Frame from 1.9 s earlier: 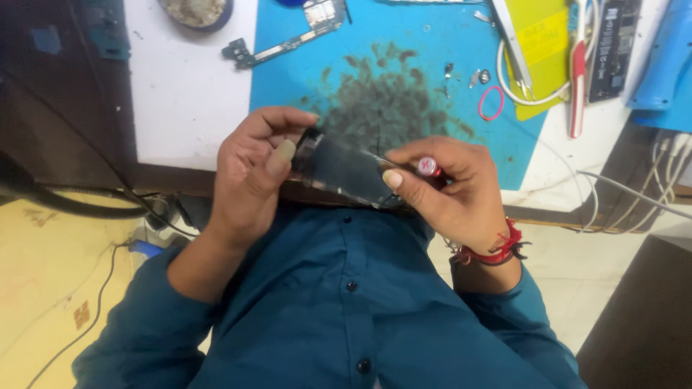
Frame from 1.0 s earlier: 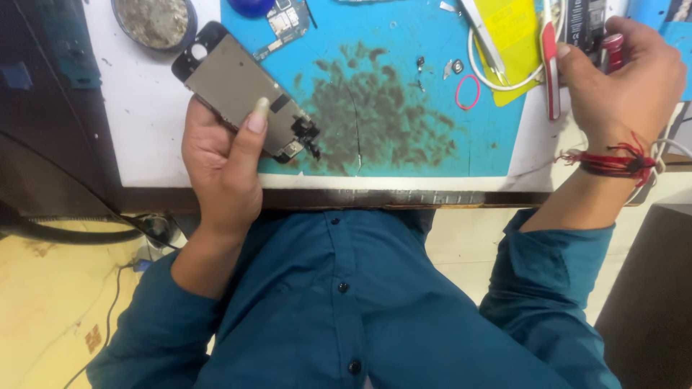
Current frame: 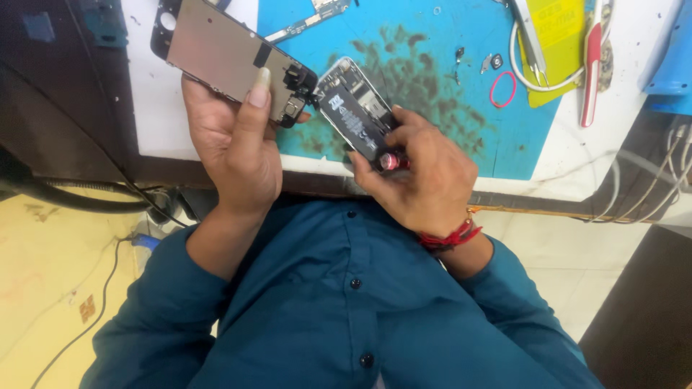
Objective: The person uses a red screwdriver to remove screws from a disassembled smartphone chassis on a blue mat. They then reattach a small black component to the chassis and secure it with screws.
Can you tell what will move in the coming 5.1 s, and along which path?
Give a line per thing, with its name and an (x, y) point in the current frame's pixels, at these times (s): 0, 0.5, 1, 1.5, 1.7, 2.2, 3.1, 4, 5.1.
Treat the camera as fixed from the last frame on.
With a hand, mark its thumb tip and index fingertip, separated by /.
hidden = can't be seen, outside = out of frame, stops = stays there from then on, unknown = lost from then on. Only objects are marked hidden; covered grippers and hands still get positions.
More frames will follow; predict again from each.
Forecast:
phone screen assembly with metal backplate: (230, 56) (242, 60) (248, 63) (245, 66) (247, 67) (244, 66) (273, 84) (296, 98) (292, 94)
red screwdriver: (394, 162) (416, 162) (380, 171) (404, 152) (416, 143) (408, 134) (418, 135) (406, 150) (409, 150)
left hand: (259, 88)/(225, 41) (278, 96)/(239, 52) (287, 105)/(242, 57) (285, 106)/(241, 52) (287, 103)/(243, 52) (285, 105)/(242, 48) (347, 137)/(267, 73) (335, 137)/(297, 85) (331, 134)/(287, 70)
right hand: (354, 157)/(394, 134) (387, 146)/(396, 133) (368, 144)/(374, 131) (375, 141)/(389, 132) (384, 122)/(397, 117) (378, 124)/(399, 112) (387, 128)/(392, 124) (365, 155)/(379, 134) (376, 157)/(385, 128)

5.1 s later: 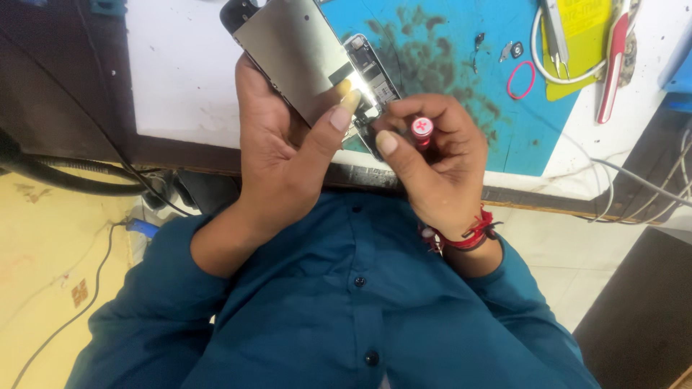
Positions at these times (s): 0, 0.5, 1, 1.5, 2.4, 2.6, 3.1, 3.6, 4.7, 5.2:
phone screen assembly with metal backplate: (301, 63) (288, 70) (359, 104) (369, 98) (364, 89) stops
open phone chassis with battery: (371, 89) (371, 93) (590, 30) (597, 27) stops
red screwdriver: (423, 133) (411, 131) (619, 95) (552, 68) (465, 95) (455, 94) (438, 109) (483, 128) (476, 130) (476, 130)
small round black home button: (517, 50) (517, 50) (517, 50) (479, 66) (414, 96) stops
left hand: (342, 110)/(296, 37) (286, 84)/(295, 53) (385, 104)/(402, 74) (402, 142)/(406, 116) (387, 119)/(387, 104) (385, 122)/(387, 105) (385, 120)/(384, 105) (386, 115)/(397, 98) (387, 122)/(399, 104) (391, 121)/(402, 101)
right hand: (387, 139)/(398, 108) (364, 149)/(411, 93) (563, 72)/(611, 76) (532, 54)/(542, 36) (428, 82)/(448, 72) (420, 89)/(441, 78) (414, 94)/(429, 79) (467, 104)/(464, 112) (456, 103)/(458, 110) (456, 105)/(457, 108)

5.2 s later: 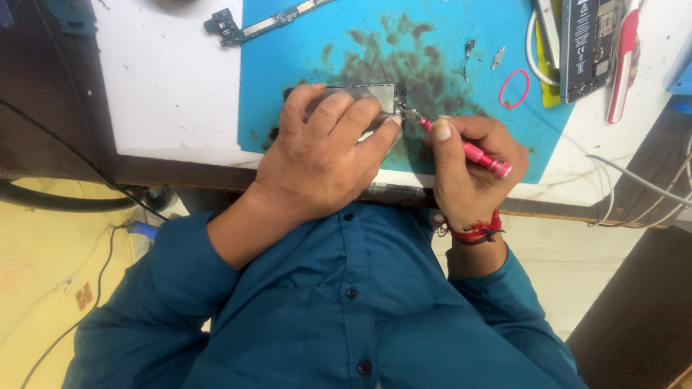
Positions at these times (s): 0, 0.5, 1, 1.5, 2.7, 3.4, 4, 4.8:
red screwdriver: (465, 148) (465, 150) (467, 150) (468, 152) (468, 148) (564, 146) (489, 99) (429, 109)
small silver metal bracket: (498, 58) (498, 58) (498, 58) (498, 58) (498, 58) (498, 58) (456, 80) (396, 111)
left hand: (377, 141)/(388, 121) (379, 143)/(379, 124) (378, 144)/(381, 126) (374, 148)/(388, 130) (375, 145)/(387, 126) (376, 141)/(388, 122) (378, 148)/(379, 135) (373, 144)/(385, 127)
right hand: (444, 122)/(446, 124) (444, 124)/(446, 136) (447, 123)/(448, 137) (447, 125)/(448, 136) (448, 123)/(448, 134) (554, 108)/(530, 100) (453, 104)/(456, 94) (406, 117)/(405, 101)

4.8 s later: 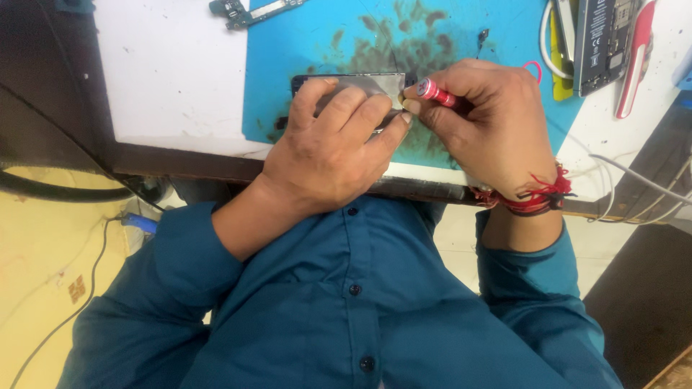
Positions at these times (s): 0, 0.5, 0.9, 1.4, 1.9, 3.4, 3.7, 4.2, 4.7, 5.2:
red screwdriver: (441, 96) (461, 79) (449, 79) (450, 83) (463, 82) (473, 46) (516, 84) (486, 126) (475, 130) (473, 132)
left hand: (383, 132)/(395, 115) (382, 131)/(395, 114) (379, 131)/(393, 113) (376, 130)/(395, 110) (383, 130)/(394, 109) (390, 123)/(395, 107) (387, 129)/(396, 108) (396, 145)/(394, 110) (388, 137)/(392, 111) (387, 137)/(390, 111)
right hand: (416, 105)/(416, 88) (427, 81)/(439, 75) (415, 95)/(433, 78) (415, 96)/(434, 86) (427, 91)/(445, 77) (484, 50)/(544, 19) (535, 86)/(614, 52) (507, 121)/(566, 89) (493, 126)/(549, 96) (489, 128)/(540, 105)

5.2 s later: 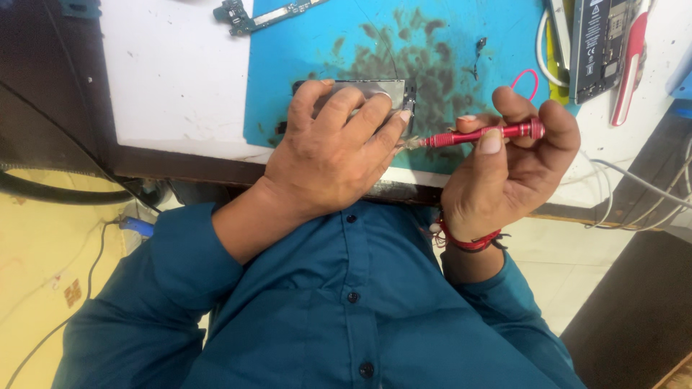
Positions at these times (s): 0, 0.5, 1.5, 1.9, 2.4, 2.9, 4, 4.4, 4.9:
red screwdriver: (477, 135) (498, 125) (473, 109) (453, 108) hidden hidden (486, 88) (464, 108) (467, 111)
left hand: (390, 139)/(395, 113) (395, 148)/(392, 116) (395, 146)/(390, 115) (387, 148)/(388, 116) (392, 148)/(388, 118) (389, 145)/(390, 119) (364, 131)/(364, 113) (368, 140)/(370, 130) (367, 142)/(369, 133)
right hand: (493, 131)/(545, 108) (514, 127)/(575, 117) (479, 114)/(545, 90) (437, 114)/(466, 97) (427, 131)/(466, 120) (425, 118)/(475, 119) (503, 83)/(528, 49) (474, 101)/(497, 68) (475, 104)/(502, 73)

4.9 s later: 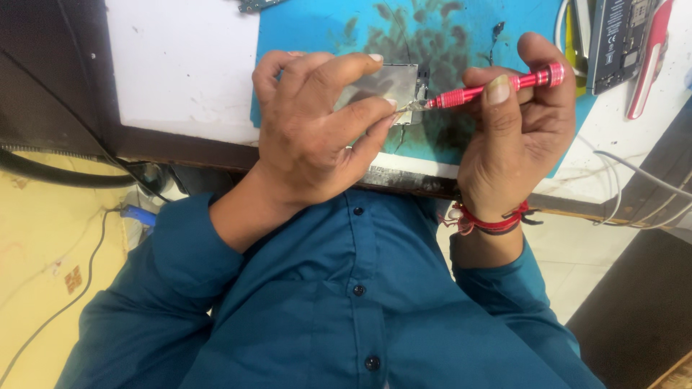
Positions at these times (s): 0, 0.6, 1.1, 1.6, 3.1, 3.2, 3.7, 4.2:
phone screen assembly with metal backplate: (367, 92) (368, 95) (369, 95) (365, 99) (364, 104) stops
red screwdriver: (489, 90) (489, 96) (490, 98) (484, 113) (468, 131) (460, 141) (445, 137) (554, 117)
left hand: (382, 120)/(385, 108) (381, 121)/(385, 112) (381, 121)/(386, 111) (387, 129)/(382, 83) (385, 141)/(379, 118) (385, 140)/(381, 119) (388, 140)/(382, 120) (390, 143)/(387, 89)
right hand: (498, 81)/(528, 49) (496, 90)/(530, 58) (494, 94)/(530, 61) (484, 114)/(562, 68) (436, 128)/(479, 113) (447, 140)/(475, 133) (438, 139)/(476, 147) (528, 108)/(539, 108)

